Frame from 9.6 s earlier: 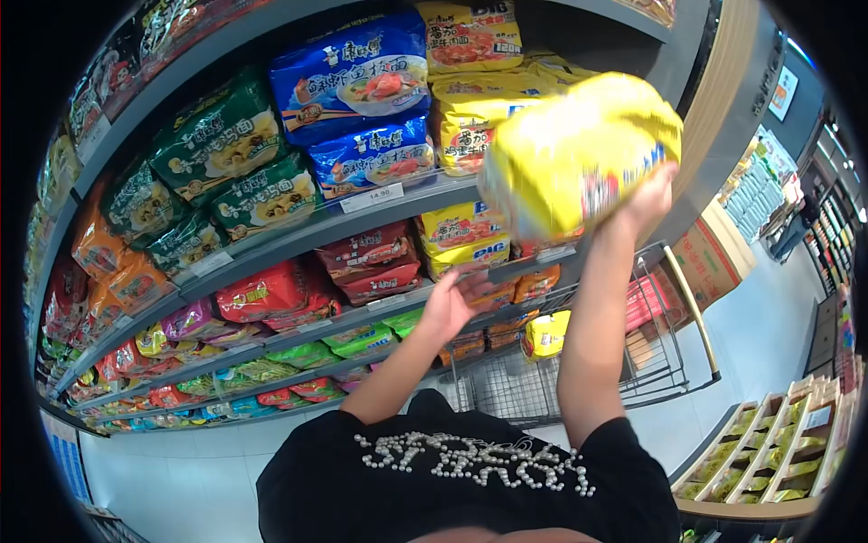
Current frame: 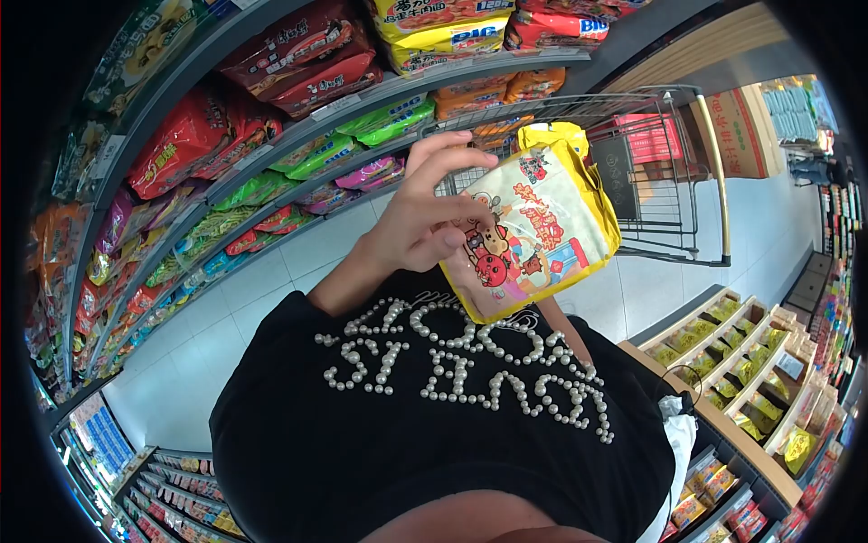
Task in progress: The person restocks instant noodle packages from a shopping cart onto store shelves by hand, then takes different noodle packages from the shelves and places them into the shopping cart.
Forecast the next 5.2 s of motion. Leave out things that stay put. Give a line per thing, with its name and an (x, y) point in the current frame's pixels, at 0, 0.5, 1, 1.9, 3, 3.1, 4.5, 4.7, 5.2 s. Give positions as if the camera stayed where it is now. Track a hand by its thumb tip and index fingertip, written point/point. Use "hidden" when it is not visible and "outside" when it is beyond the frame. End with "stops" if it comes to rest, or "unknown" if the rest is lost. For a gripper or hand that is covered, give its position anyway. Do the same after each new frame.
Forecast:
yellow instant noodle multipack: (532, 228) (534, 227) (486, 206) (483, 162) (404, 183) stops
red instant noodle multipack: (563, 11) (563, 11) (563, 11) (563, 11) (563, 11) (563, 11) (563, 11) (563, 11) outside
wire shopping cart: (597, 179) (597, 179) (597, 179) (597, 179) (573, 140) (577, 146) (508, 190) stops
left hand: (468, 242)/(484, 220) (478, 246)/(488, 219) (404, 174)/(442, 187) (460, 157)/(456, 159) (448, 218)/(440, 218) (445, 221)/(436, 220) (358, 276)/(356, 274) (360, 273)/(358, 274) (380, 279)/(376, 282)

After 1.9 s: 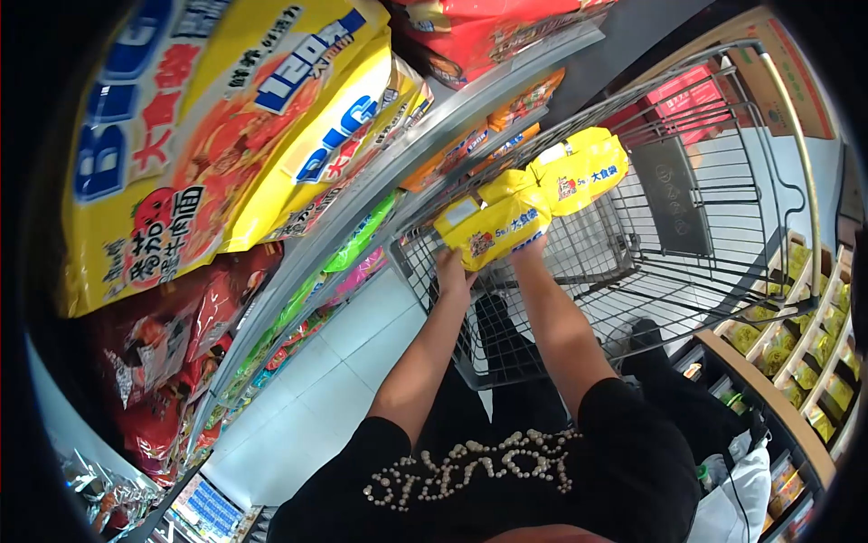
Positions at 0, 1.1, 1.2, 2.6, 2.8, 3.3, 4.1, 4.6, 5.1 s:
yellow instant noodle multipack: (494, 220) (402, 289) stops
red instant noodle multipack: (488, 16) (488, 16) (488, 16) (488, 16) (488, 16) outside (488, 349) (521, 326) (545, 293)
wire shopping cart: (610, 231) (614, 219) (618, 220) (539, 263) (536, 248) (533, 253) (535, 283) stops
left hand: (458, 248)/(454, 246) (464, 353)/(455, 352) (462, 355)/(452, 353) (391, 412)/(390, 405) (393, 406)/(392, 403) (414, 413)/(412, 412) (383, 419)/(419, 411) (444, 356)/(465, 336) (524, 304)/(515, 287)
right hand: (542, 217)/(522, 203) (555, 321)/(553, 322) (569, 337)/(571, 335) (583, 382)/(598, 376) (653, 338)/(631, 349) unknown

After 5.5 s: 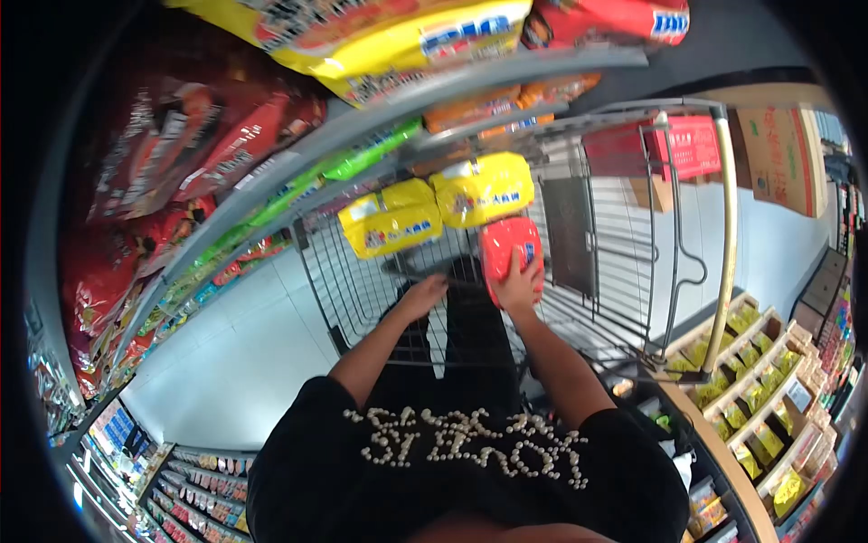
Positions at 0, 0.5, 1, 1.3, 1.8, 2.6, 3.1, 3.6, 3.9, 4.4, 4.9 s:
yellow instant noodle multipack: (339, 14) (339, 14) outside outside (470, 9) (384, 318) (434, 288) (455, 273) (455, 269) (456, 261) (456, 261)
wire shopping cart: (515, 238) (512, 238) (488, 254) (489, 247) (497, 238) (490, 271) (490, 271) (490, 271) (490, 271) (476, 289) (480, 299)
left hand: (445, 288)/(443, 277) (368, 344)/(363, 336) (352, 351)/(354, 341) (347, 353)/(350, 342) (350, 352)/(352, 344) (306, 333)/(339, 319) (369, 296)/(402, 290) (430, 286)/(434, 277) (421, 307)/(421, 300) (371, 352)/(369, 346) (371, 354)/(370, 348)
right hand: (491, 280)/(518, 248) (521, 191)/(526, 187) outside outside (695, 165)/(601, 97) (369, 395)/(368, 370) (428, 339)/(428, 324) (463, 288)/(468, 270) (457, 306)/(462, 288) (437, 378)/(447, 367) (444, 370)/(448, 363)

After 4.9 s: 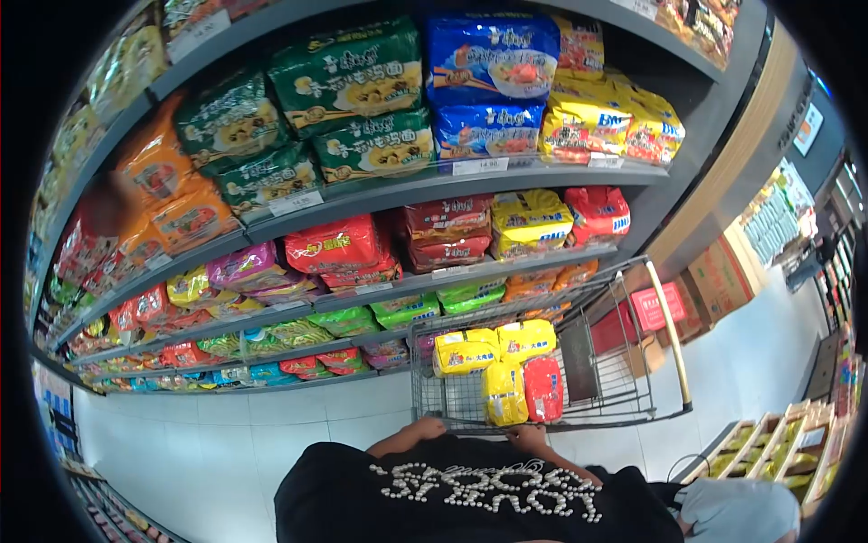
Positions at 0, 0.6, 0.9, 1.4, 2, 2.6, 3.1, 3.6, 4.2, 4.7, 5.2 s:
yellow instant noodle multipack: (579, 46) (579, 46) (579, 46) (579, 46) (579, 46) (579, 46) (579, 46) (579, 46) (579, 46) (579, 46) (560, 53)
wire shopping cart: (545, 360) (537, 366) (527, 365) (517, 364) (518, 360) (509, 364) (521, 364) (524, 364) (527, 364) (534, 364) (527, 359)
left hand: (446, 431)/(441, 432) (434, 437)/(434, 432) (413, 422)/(414, 418) (396, 411)/(402, 407) (398, 411)/(400, 407) (397, 409)/(400, 407) (399, 411)/(400, 407) (398, 410)/(399, 407) (393, 414)/(396, 411) (408, 423)/(402, 423) (417, 427)/(415, 428)
right hand: (508, 437)/(509, 435) (503, 432)/(509, 432) (497, 430)/(505, 432) (470, 436)/(484, 434) (465, 431)/(482, 428) (467, 432)/(480, 431) (468, 431)/(482, 430) (467, 430)/(481, 430) (466, 432)/(480, 431) (611, 115)/(604, 122) (578, 25)/(592, 33)

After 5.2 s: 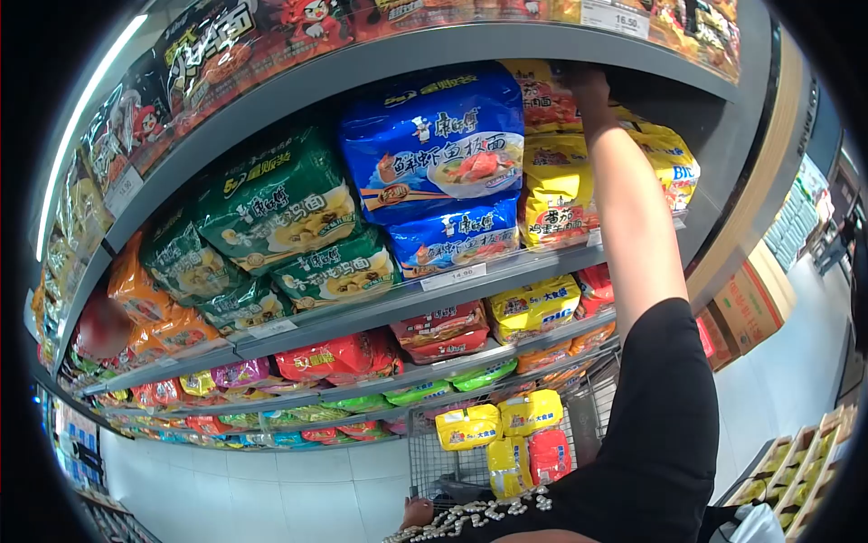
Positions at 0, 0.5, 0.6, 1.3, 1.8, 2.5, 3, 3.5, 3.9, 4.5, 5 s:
yellow instant noodle multipack: (509, 467) (509, 467) (509, 467) (509, 467) (509, 467) (509, 467) (509, 467) (509, 467) (512, 466) (500, 472) (483, 484)
yellow instant noodle multipack: (545, 95) (594, 112) (608, 131) (448, 483) (468, 466) (474, 477) (474, 478) (473, 475) (469, 474) (453, 477) (434, 488)
left hand: (430, 504)/(429, 504) (440, 511)/(436, 504) (438, 509)/(436, 503) (445, 447)/(470, 447) (436, 458)/(453, 457) (455, 463)/(468, 467) (454, 468)/(467, 470) (480, 477)/(482, 456) (471, 477)/(473, 455) (458, 488)/(462, 466) (424, 518)/(423, 504)
right hand: (561, 56)/(578, 62) (664, 97)/(641, 100) (696, 133)/(669, 126) (485, 425)/(482, 419) (481, 471)/(488, 459) (479, 467)/(494, 463) (484, 484)/(493, 468) (476, 496)/(484, 474) (513, 489)/(516, 467) (492, 477)/(495, 461) (493, 509)/(500, 498)

